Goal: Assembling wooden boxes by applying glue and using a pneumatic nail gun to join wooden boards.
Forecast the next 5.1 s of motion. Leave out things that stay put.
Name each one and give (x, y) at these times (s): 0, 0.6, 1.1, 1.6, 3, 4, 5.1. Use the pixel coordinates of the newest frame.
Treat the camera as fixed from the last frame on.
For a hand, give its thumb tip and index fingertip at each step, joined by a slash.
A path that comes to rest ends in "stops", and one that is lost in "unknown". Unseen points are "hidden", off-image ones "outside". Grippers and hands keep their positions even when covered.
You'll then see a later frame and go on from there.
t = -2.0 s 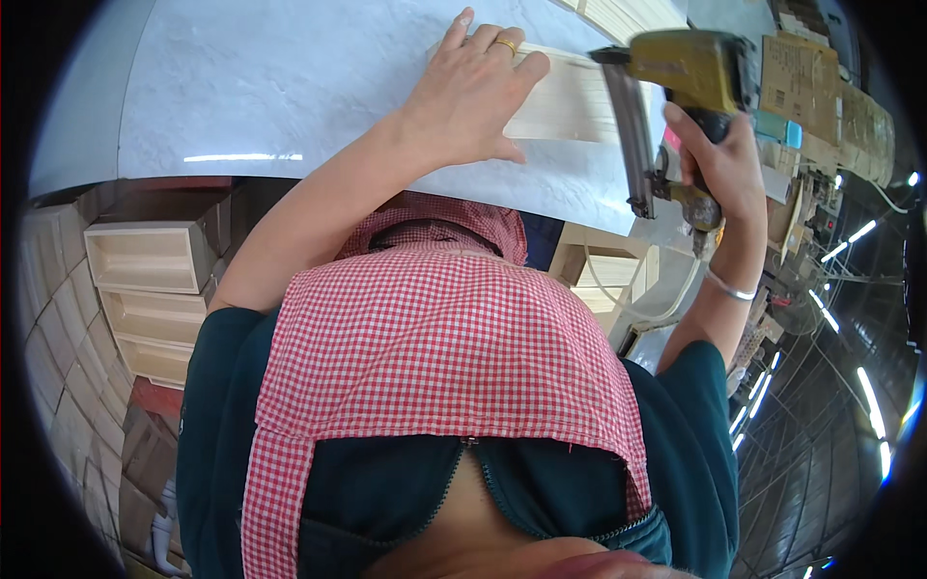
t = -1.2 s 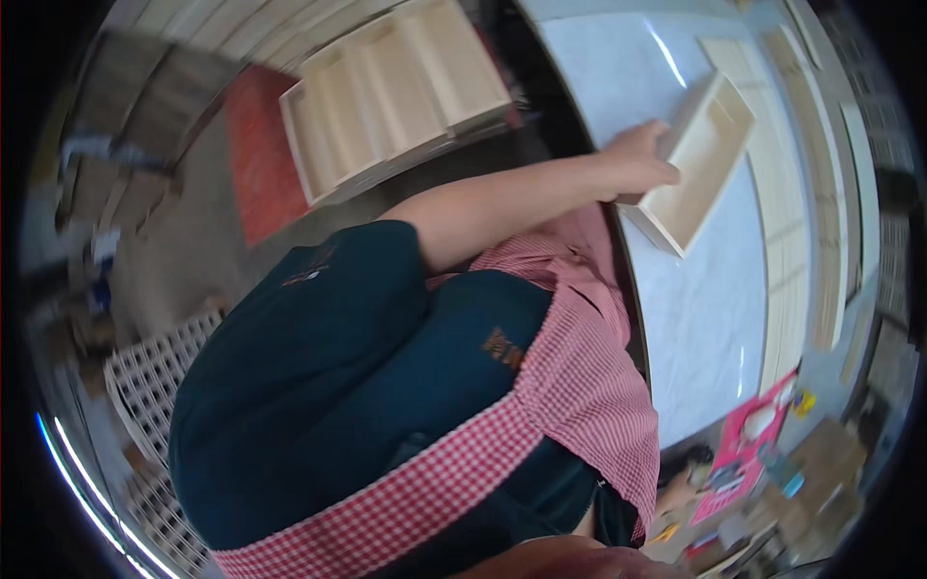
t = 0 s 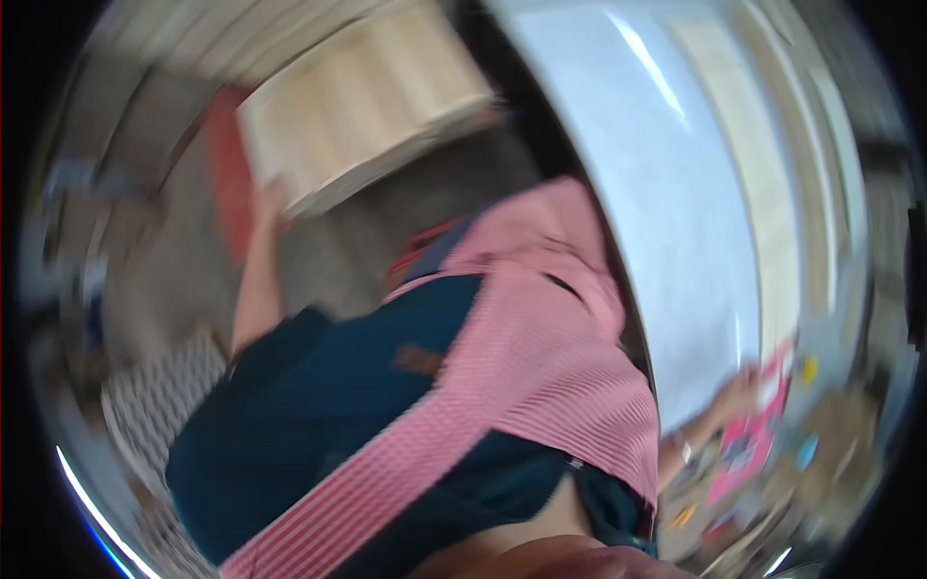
wooden box with bottom: (287, 145) (364, 138) (364, 138) (364, 138) (364, 138) hidden hidden
grooved folding wooden frame strip: (753, 195) (751, 199) (751, 228) (719, 260) (719, 287) (702, 270) (697, 276)
left hand: (283, 172)/(279, 163) (498, 65)/(509, 29) (669, 75)/(680, 79) (686, 186)/(698, 172) (643, 231)/(696, 190) (634, 229)/(690, 189) (644, 197)/(707, 202)
right hand: (747, 364)/(754, 361) (743, 337)/(755, 326) (742, 388)/(749, 382) (688, 313)/(698, 309) (718, 357)/(746, 373) (708, 341)/(756, 310) (701, 360)/(739, 364)

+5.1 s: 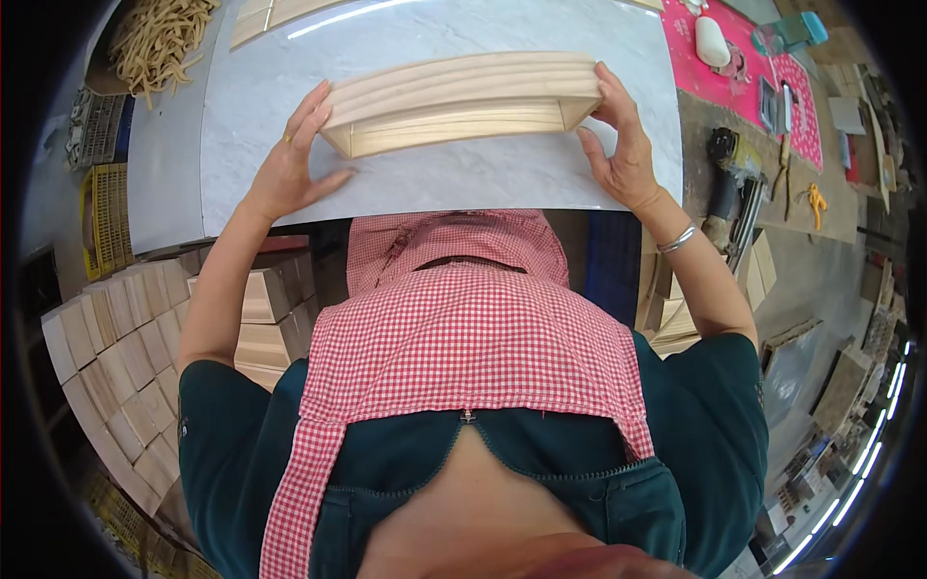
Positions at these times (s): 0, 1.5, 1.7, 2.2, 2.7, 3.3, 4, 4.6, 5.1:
pneumatic nail gun: (731, 181) (731, 181) (731, 181) (731, 181) (731, 181) (731, 181) (758, 162) (693, 65) (687, 61)
left hand: (344, 163)/(336, 108) (574, 120)/(571, 68) (579, 122)/(578, 68) (583, 124)/(577, 68) (572, 120)/(566, 68) (578, 114)/(572, 62) (582, 111)/(577, 68) stops
right hand: (581, 130)/(598, 83) (579, 149)/(601, 104) (572, 151)/(598, 112) (567, 150)/(596, 112) (572, 144)/(603, 98) (690, 143)/(726, 129) (743, 178)/(753, 178) (679, 93)/(681, 45) (682, 86)/(686, 43)

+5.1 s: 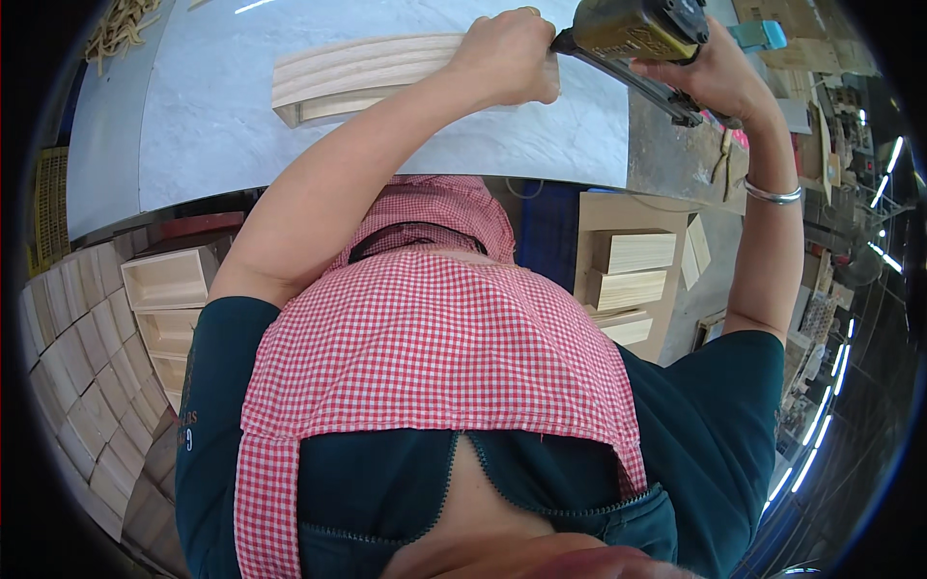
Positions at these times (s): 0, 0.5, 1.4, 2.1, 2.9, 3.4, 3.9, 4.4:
pneumatic nail gun: (645, 46) (657, 74) (663, 72) (663, 118) (663, 129) (665, 133) (664, 146) (664, 146)
grooved folding wooden frame strip: (410, 74) (411, 72) (406, 74) (420, 53) (415, 44) (440, 50) (501, 79) (455, 69)
left hand: (538, 88)/(537, 47) (541, 88)/(533, 55) (539, 91)/(537, 36) (316, 87)/(309, 38) (331, 106)/(322, 54) (343, 120)/(344, 112) (342, 103)/(352, 95) (379, 109)/(373, 45)
right hand: (639, 66)/(647, 31) (646, 109)/(647, 58) (641, 87)/(657, 61) (650, 117)/(663, 117) (647, 122)/(657, 132) (670, 161)/(681, 150) (402, 151)/(385, 72) (408, 101)/(371, 53)

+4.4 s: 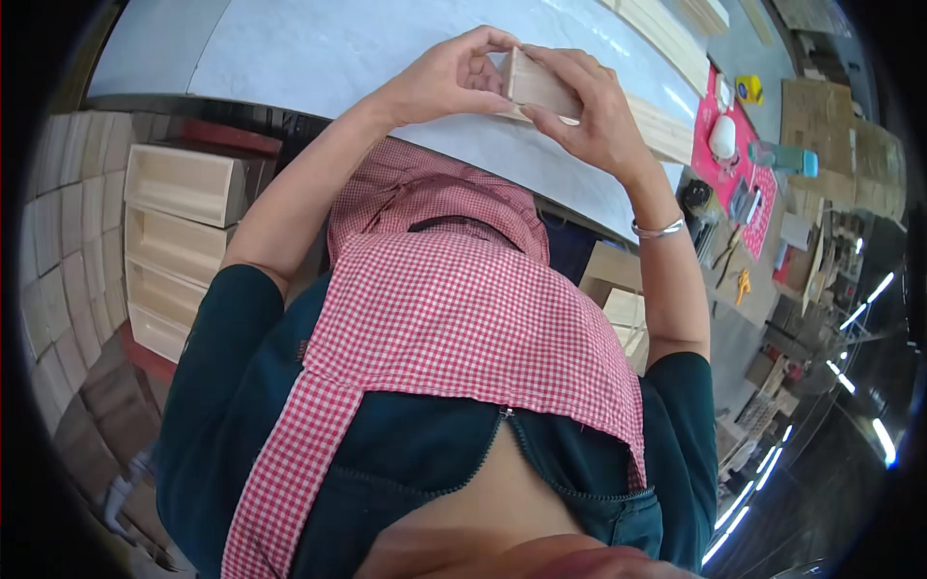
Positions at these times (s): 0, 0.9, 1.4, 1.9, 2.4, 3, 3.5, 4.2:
pneumatic nail gun: (701, 210) (701, 210) (701, 210) (706, 214) (706, 111) (643, 48) (628, 42) (630, 81)
left hand: (503, 110)/(519, 48) (514, 109)/(537, 50) (514, 102)/(539, 50) (525, 103)/(542, 53) (528, 104)/(551, 55) (527, 105)/(549, 56) (531, 100)/(546, 60) (531, 104)/(550, 64)
right hand: (530, 115)/(525, 58) (537, 112)/(524, 61) (692, 143)/(712, 133) (692, 222)/(703, 234) (704, 144)/(720, 113) (645, 92)/(660, 65) (639, 90)/(652, 64) (634, 131)/(651, 85)

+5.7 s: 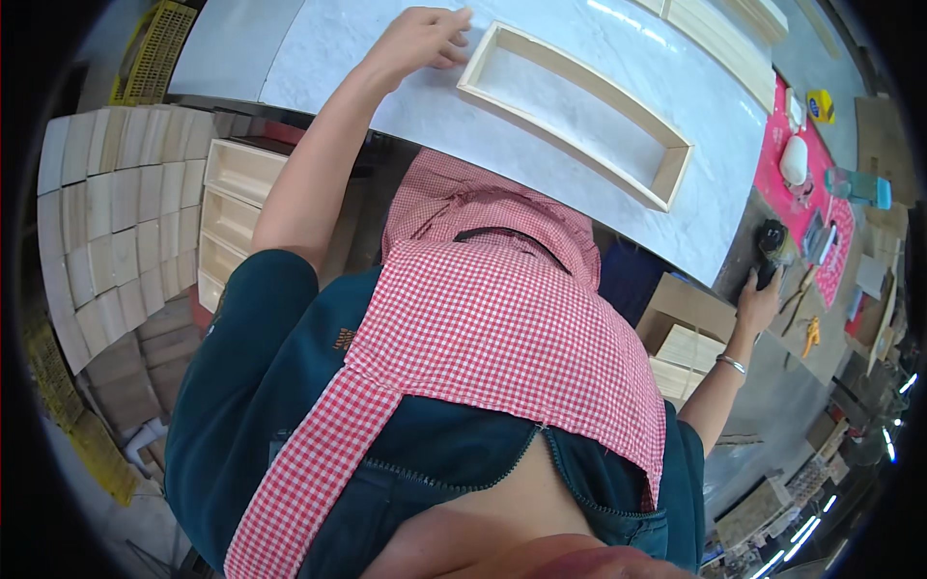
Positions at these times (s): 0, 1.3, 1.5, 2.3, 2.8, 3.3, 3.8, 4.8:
pneumatic nail gun: (772, 252) (758, 275) stops
grooved folding wooden frame strip: (577, 113) (575, 95) (566, 98) (579, 100) (574, 94) (585, 101) stops
white glue bottle with red nozzle: hidden (696, 117) (604, 107) (579, 63) (630, 67) (715, 134) (747, 172) (624, 152)
left hand: (480, 15)/(475, 38) (573, 146)/(593, 132) (563, 162)/(582, 145) (562, 180)/(576, 152) (559, 182)/(572, 154) (558, 182)/(563, 156) (557, 179)/(562, 155) (553, 183)/(567, 166)
right hand: (755, 272)/(773, 269) (712, 128)/(731, 118) (614, 113)/(646, 87) (571, 66)/(616, 40) (621, 67)/(667, 55) (715, 133)/(750, 135) (753, 170)/(780, 180) (629, 161)/(667, 145)

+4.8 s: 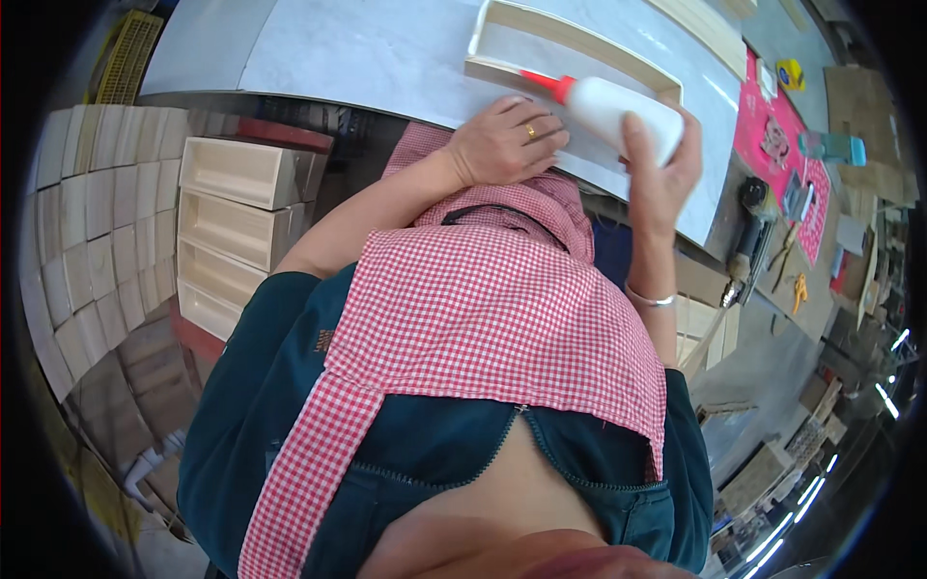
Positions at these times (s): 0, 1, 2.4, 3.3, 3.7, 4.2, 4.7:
white glue bottle with red nozzle: (617, 116) (696, 171) (762, 109) stops
thin flat wooden panel: hidden hidden (705, 348) (660, 339) (658, 337) (658, 349) (799, 312)
left hand: (549, 151)/(563, 133) (539, 139)/(559, 133) (497, 118)/(498, 121) (496, 116)/(495, 114) (498, 122)/(497, 119) (505, 125)/(501, 123) (508, 124)/(526, 111)
right hand: (630, 119)/(661, 106) (701, 168)/(727, 169) (770, 150)/(779, 158) (638, 318)/(633, 341) (634, 316)/(631, 341) (631, 330)/(631, 356) (722, 320)/(763, 337)

